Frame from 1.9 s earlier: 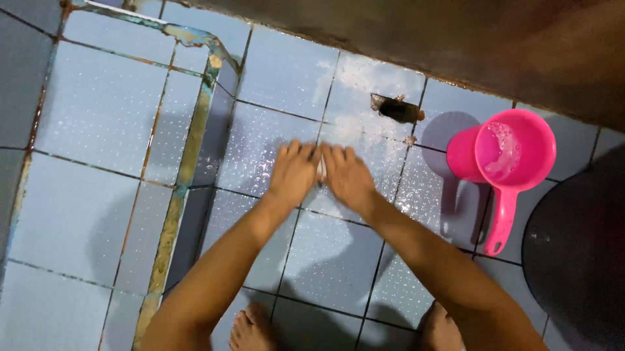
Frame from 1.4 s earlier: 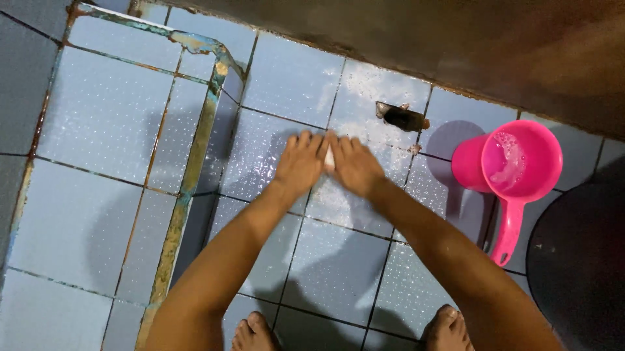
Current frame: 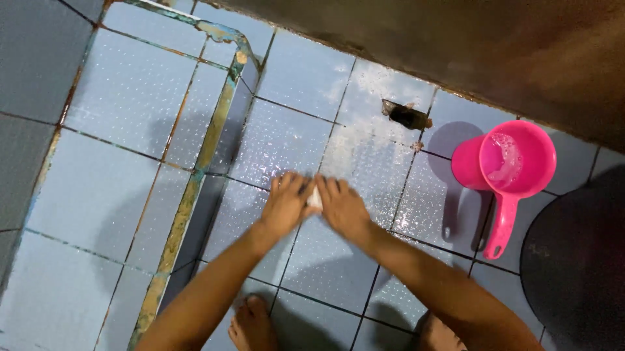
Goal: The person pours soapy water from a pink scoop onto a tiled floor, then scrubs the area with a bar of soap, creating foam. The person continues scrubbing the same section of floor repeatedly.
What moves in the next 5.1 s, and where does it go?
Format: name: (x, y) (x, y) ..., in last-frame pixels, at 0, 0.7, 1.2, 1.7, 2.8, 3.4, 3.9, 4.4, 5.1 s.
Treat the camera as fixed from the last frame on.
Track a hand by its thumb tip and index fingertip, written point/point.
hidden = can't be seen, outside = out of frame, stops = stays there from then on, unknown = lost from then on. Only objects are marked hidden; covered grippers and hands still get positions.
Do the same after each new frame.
white bar of soap: (314, 198) (316, 146) (311, 212) (311, 210) (324, 187) (313, 196) (322, 153) (319, 201) (324, 152)
left hand: (319, 210)/(317, 183) (318, 157)/(319, 134) (313, 223)/(310, 201) (314, 222)/(310, 199) (324, 201)/(317, 176) (312, 205)/(306, 188) (319, 160)/(313, 149) (319, 206)/(314, 196) (322, 157)/(319, 146)
right hand: (322, 211)/(318, 177) (318, 161)/(324, 128) (313, 220)/(313, 194) (319, 218)/(312, 193) (326, 202)/(319, 176) (313, 207)/(313, 177) (326, 166)/(326, 137) (324, 212)/(321, 184) (328, 160)/(330, 135)

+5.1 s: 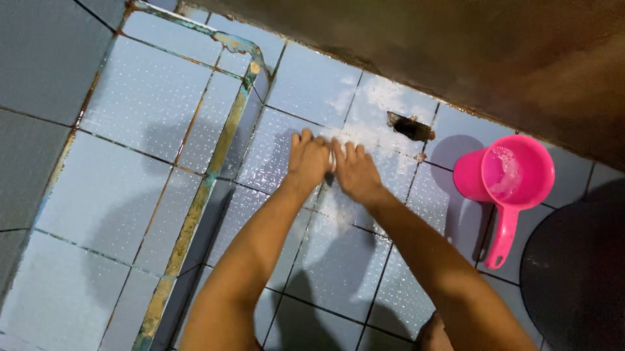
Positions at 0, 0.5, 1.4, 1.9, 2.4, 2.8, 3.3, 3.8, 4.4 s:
white bar of soap: (331, 159) (332, 204) (331, 196) (329, 167) (330, 185) (333, 151) (329, 193) (323, 170) (323, 143)
left hand: (330, 163)/(327, 153) (330, 207)/(325, 198) (328, 204)/(320, 189) (325, 173)/(323, 160) (333, 195)/(322, 179) (332, 163)/(326, 146) (323, 195)/(318, 191) (320, 173)/(320, 161) (322, 150)/(313, 145)
right hand: (335, 167)/(337, 142) (335, 213)/(333, 197) (333, 209)/(335, 193) (336, 174)/(334, 148) (329, 192)/(329, 168) (334, 164)/(340, 135) (324, 204)/(328, 189) (326, 182)/(326, 158) (324, 152)/(326, 125)

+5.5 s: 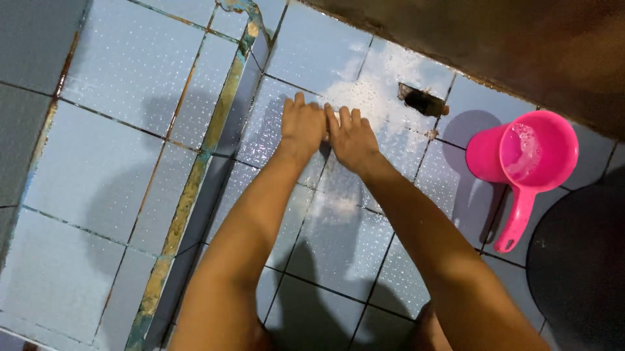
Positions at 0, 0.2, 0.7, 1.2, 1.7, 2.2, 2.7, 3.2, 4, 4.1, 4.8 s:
white bar of soap: (326, 127) (326, 171) (331, 141) (328, 189) (328, 138) (323, 193) (341, 119) (336, 182) (347, 116) (341, 139) (331, 125)
left hand: (324, 134)/(316, 120) (322, 173)/(316, 167) (328, 149)/(322, 135) (321, 192)/(319, 185) (325, 144)/(319, 129) (318, 195)/(316, 188) (338, 122)/(335, 110) (328, 184)/(329, 173) (341, 118)/(341, 104) (337, 135)/(337, 128) (327, 124)/(326, 119)
right hand: (330, 138)/(329, 109) (334, 181)/(332, 163) (333, 152)/(332, 122) (332, 203)/(325, 180) (331, 150)/(330, 124) (334, 202)/(324, 179) (344, 129)/(347, 101) (340, 193)/(334, 172) (353, 131)/(355, 94) (348, 152)/(346, 117) (337, 136)/(334, 103)

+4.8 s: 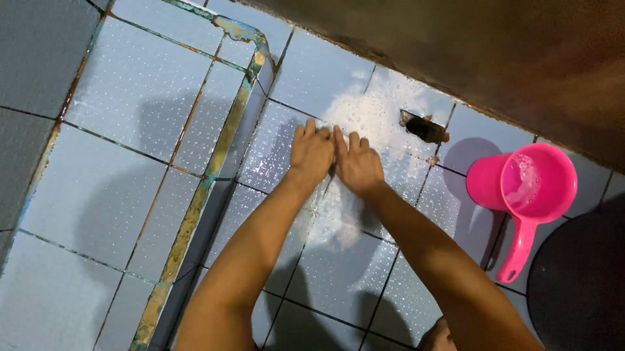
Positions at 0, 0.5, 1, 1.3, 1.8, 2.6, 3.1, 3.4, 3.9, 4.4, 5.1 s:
white bar of soap: (334, 150) (340, 213) (340, 151) (340, 139) (327, 219) (326, 190) (331, 163) (332, 158) (340, 188) (336, 142) (338, 151)
left hand: (331, 150)/(330, 145) (334, 216)/(335, 207) (335, 150)/(336, 141) (329, 137)/(331, 133) (320, 230)/(320, 221) (325, 202)/(324, 192) (329, 177)/(331, 158) (330, 173)/(334, 152) (340, 188)/(337, 183) (336, 141)/(330, 141) (336, 139)/(323, 117)
right hand: (340, 161)/(338, 129) (343, 224)/(343, 191) (346, 160)/(342, 128) (349, 151)/(344, 116) (337, 230)/(327, 201) (329, 211)/(330, 173) (330, 177)/(338, 145) (332, 174)/(340, 138) (340, 200)/(345, 174) (338, 157)/(342, 132) (341, 170)/(343, 140)

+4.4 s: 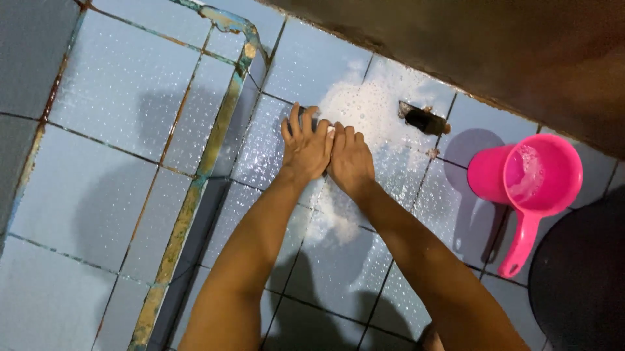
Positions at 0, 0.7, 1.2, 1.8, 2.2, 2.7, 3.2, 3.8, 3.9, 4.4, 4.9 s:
white bar of soap: (331, 135) (333, 143) (338, 188) (334, 113) (331, 172) (332, 144) (332, 178) (312, 140) (313, 140) (354, 224) (329, 212)
left hand: (331, 133)/(326, 133) (330, 131)/(317, 108) (336, 179)/(328, 155) (336, 100)/(321, 79) (332, 162)/(321, 140) (333, 133)/(320, 114) (332, 170)/(321, 147) (311, 132)/(301, 111) (313, 131)/(302, 111) (358, 228)/(343, 198) (331, 218)/(314, 189)
right hand: (334, 150)/(337, 124) (337, 163)/(338, 131) (338, 213)/(342, 174) (340, 129)/(341, 99) (335, 192)/(338, 157) (339, 160)/(339, 132) (334, 201)/(338, 163) (318, 151)/(318, 125) (321, 153)/(320, 126) (354, 240)/(354, 210) (329, 230)/(329, 198)

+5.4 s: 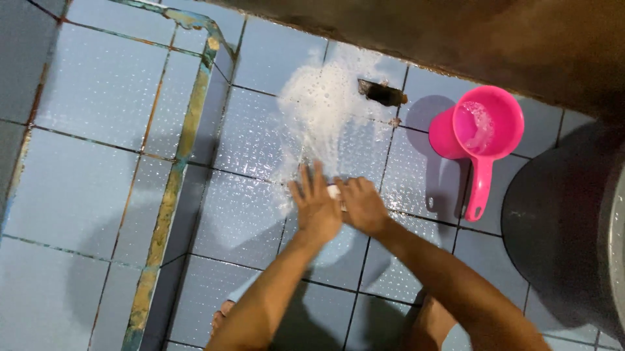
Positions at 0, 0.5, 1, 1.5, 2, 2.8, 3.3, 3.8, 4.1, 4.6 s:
white bar of soap: (335, 194) (326, 183) (338, 179) (331, 160) (316, 157) (359, 144) (328, 131) (354, 124) (297, 116) (391, 116)
left hand: (338, 197)/(322, 175) (331, 189)/(316, 167) (342, 186)/(326, 159) (333, 166)/(320, 141) (319, 164)/(301, 138) (364, 151)/(347, 125) (332, 139)/(317, 115) (354, 121)/(344, 108) (296, 116)/(287, 101) (387, 113)/(382, 93)
right hand: (336, 208)/(335, 181) (331, 198)/(325, 169) (342, 186)/(338, 164) (336, 167)/(329, 146) (324, 163)/(317, 147) (365, 152)/(363, 131) (335, 145)/(329, 119) (358, 141)/(359, 108) (304, 132)/(300, 100) (387, 122)/(392, 101)

